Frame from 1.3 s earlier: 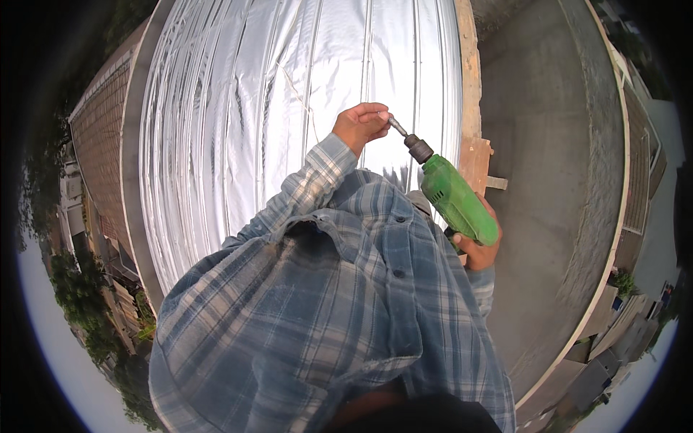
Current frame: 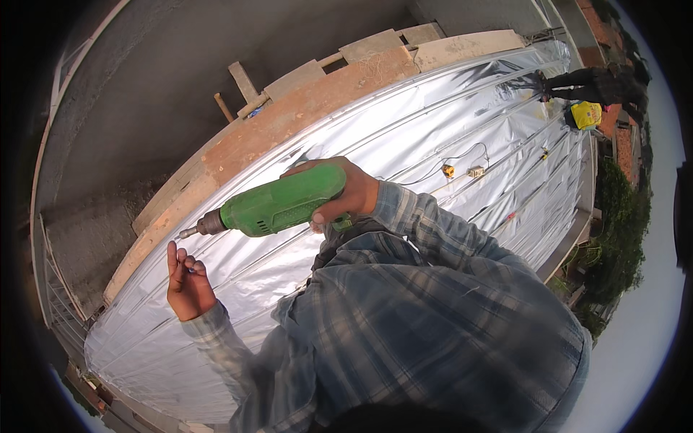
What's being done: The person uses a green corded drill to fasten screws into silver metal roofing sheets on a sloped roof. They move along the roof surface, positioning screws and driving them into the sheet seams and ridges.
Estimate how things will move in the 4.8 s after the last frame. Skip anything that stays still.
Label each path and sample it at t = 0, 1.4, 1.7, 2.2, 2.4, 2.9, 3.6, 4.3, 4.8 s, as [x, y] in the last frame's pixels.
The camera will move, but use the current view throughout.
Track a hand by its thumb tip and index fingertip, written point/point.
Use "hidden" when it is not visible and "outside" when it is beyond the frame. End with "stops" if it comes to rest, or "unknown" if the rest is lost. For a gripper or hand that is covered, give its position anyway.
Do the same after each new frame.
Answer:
green corded drill: [279, 204] [295, 272] [308, 279] [354, 229] [339, 188] [367, 207] [366, 280] [328, 216] [317, 217]
blue-headed roofing screw: [175, 238] [237, 277] [243, 284] [276, 203] [279, 179] [329, 197] [309, 211] [291, 223] hidden
left hand: [171, 264]/[171, 243] [233, 283]/[230, 272] [244, 290]/[236, 277] [216, 248]/[206, 245] [227, 197]/[214, 195] [258, 148]/[247, 144] [257, 150]/[249, 144] [254, 140]/[248, 135] [259, 144]/[248, 140]
right hand: [319, 225]/[285, 183] [328, 285]/[311, 238] [341, 292]/[323, 249] [379, 246]/[375, 210] [360, 202]/[356, 175] [377, 217]/[380, 207] [376, 273]/[376, 265] [339, 212]/[333, 210] [321, 214]/[333, 202]

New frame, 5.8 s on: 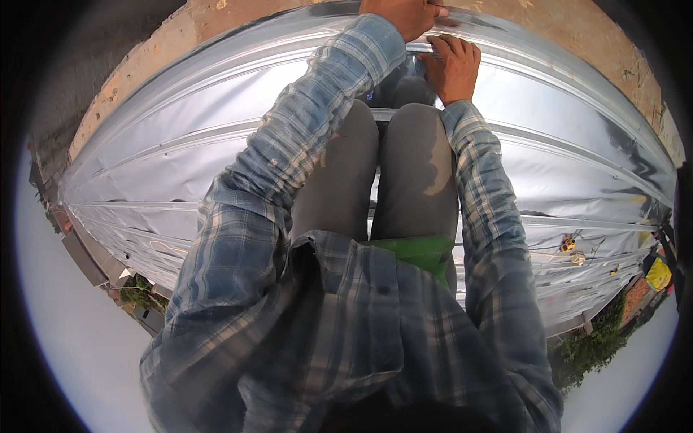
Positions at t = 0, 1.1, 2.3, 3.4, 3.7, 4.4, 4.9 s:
green corded drill: [415, 254] [415, 254] [420, 249] [513, 148] [501, 118] [464, 97] [449, 91]
blue-headed roofing screw: hidden hidden hidden [435, 64] [428, 59] [421, 52] [414, 50]
left hand: [441, 6]/outside [412, 56]/[416, 39] [403, 43]/[409, 26] [402, 46]/[408, 30] [399, 43]/[410, 31] [403, 46]/[409, 36] unknown
right hand: [425, 54]/[432, 40] [423, 51]/[431, 34] [421, 278]/[447, 240] [512, 173]/[535, 161] [498, 138]/[525, 128] [459, 132]/[483, 85] [465, 135]/[467, 72]

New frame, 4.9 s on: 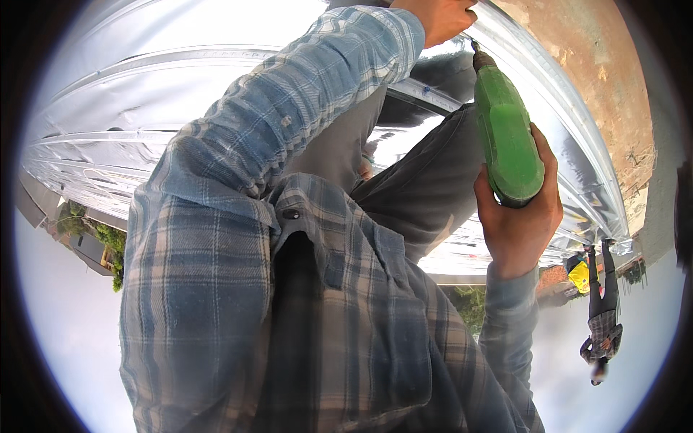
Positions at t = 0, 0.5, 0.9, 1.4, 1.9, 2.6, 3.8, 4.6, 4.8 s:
green corded drill: [505, 132] [497, 129] [489, 125] [496, 102] [473, 242] [453, 246] [501, 217] [538, 120] [537, 121]
blue-headed roofing screw: hidden hidden hidden hidden hidden [436, 95] [470, 70] [479, 35] [478, 36]
right hand: [490, 171]/[530, 123] [484, 165]/[523, 125] [482, 161]/[517, 119] [492, 138]/[510, 84] [456, 265]/[481, 244] [434, 272]/[459, 247] [484, 243]/[528, 217] [522, 147]/[557, 125] [523, 146]/[558, 124]

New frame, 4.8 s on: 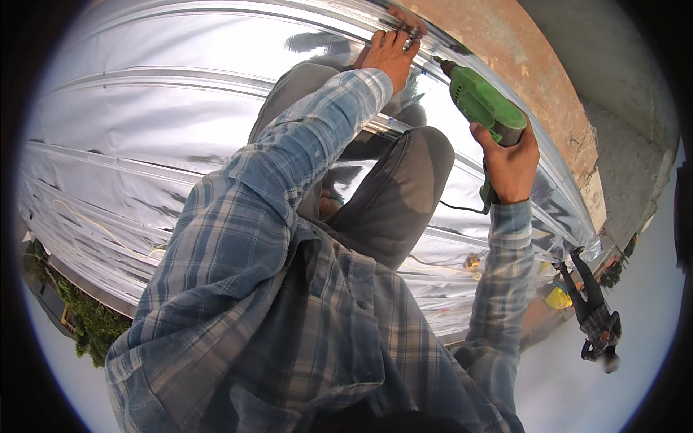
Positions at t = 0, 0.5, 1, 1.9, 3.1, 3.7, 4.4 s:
blue-headed roofing screw: [434, 57] [433, 51] [429, 47] stops
left hand: [402, 67]/[415, 42] [316, 27]/[331, 10] [315, 27]/[325, 10] stops
right hand: [478, 126]/[500, 109] [481, 120]/[493, 93] [490, 121]/[502, 88] [481, 138]/[495, 93] [489, 131]/[497, 85] [493, 127]/[498, 79] [496, 132]/[500, 81]

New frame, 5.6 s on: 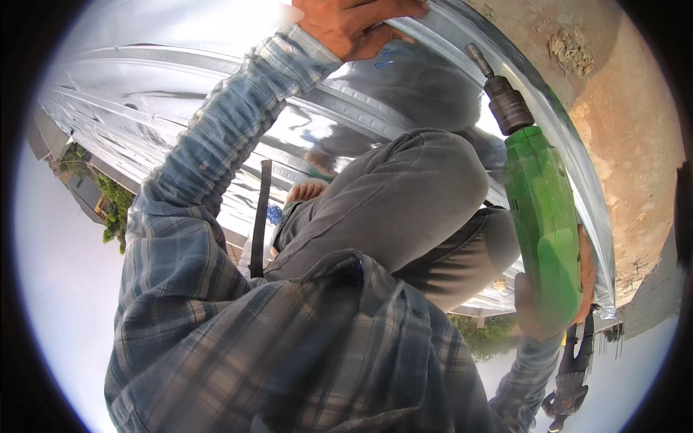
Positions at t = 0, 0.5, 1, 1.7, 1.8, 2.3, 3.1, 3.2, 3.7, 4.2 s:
green corded drill: [541, 216] [419, 330] [391, 288] [406, 291] [408, 298] [413, 319] [443, 352] [447, 349] [462, 324] [472, 318]
blue-headed roofing screw: hidden hidden hidden hidden hidden [253, 391] [433, 309] [448, 291] [483, 231] [496, 213]
left hand: [395, 30]/[406, 7] [418, 7]/outside [272, 320]/[306, 314] [241, 313]/[247, 304] [239, 334]/[247, 329] [249, 398]/[253, 385] [428, 316]/[450, 305] [441, 295]/[458, 287] [477, 227]/[489, 223] [496, 210]/[502, 208]
right hand: [519, 274]/[560, 234] [408, 351]/[428, 326] [392, 307]/[401, 282] [419, 322]/[413, 286] [418, 324]/[413, 288] [414, 345]/[422, 310] [419, 375]/[467, 346] [421, 374]/[469, 342] [440, 362]/[476, 320] [442, 353]/[485, 317]

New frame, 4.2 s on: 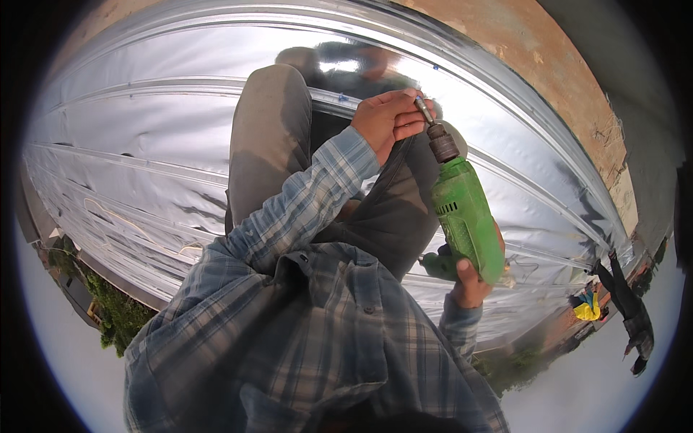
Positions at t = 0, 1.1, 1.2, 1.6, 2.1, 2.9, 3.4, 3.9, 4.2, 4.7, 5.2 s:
green corded drill: [466, 216] [492, 91] [489, 86] [489, 81] [491, 82] [489, 85] [496, 82] [499, 82] [499, 82] [496, 86] [489, 81]
blue-headed roofing screw: [417, 100] [429, 43] stops
left hand: [411, 92]/[421, 99] [411, 65]/[430, 43] [412, 66]/[430, 43] [423, 105]/[437, 87] [421, 118]/[436, 96] [430, 93]/[426, 81] [292, 28]/[293, 13] [290, 30]/[291, 14] [287, 32]/[288, 16] [284, 33]/[286, 15] [284, 27]/[284, 7]
right hand: [457, 261]/[483, 223] [495, 114]/[514, 91] [493, 110]/[512, 87] [493, 104]/[511, 81] [494, 103]/[511, 80] [489, 112]/[503, 78] [502, 109]/[507, 68] [508, 108]/[507, 65] [508, 108]/[507, 63] [508, 112]/[504, 63] [511, 100]/[491, 54]

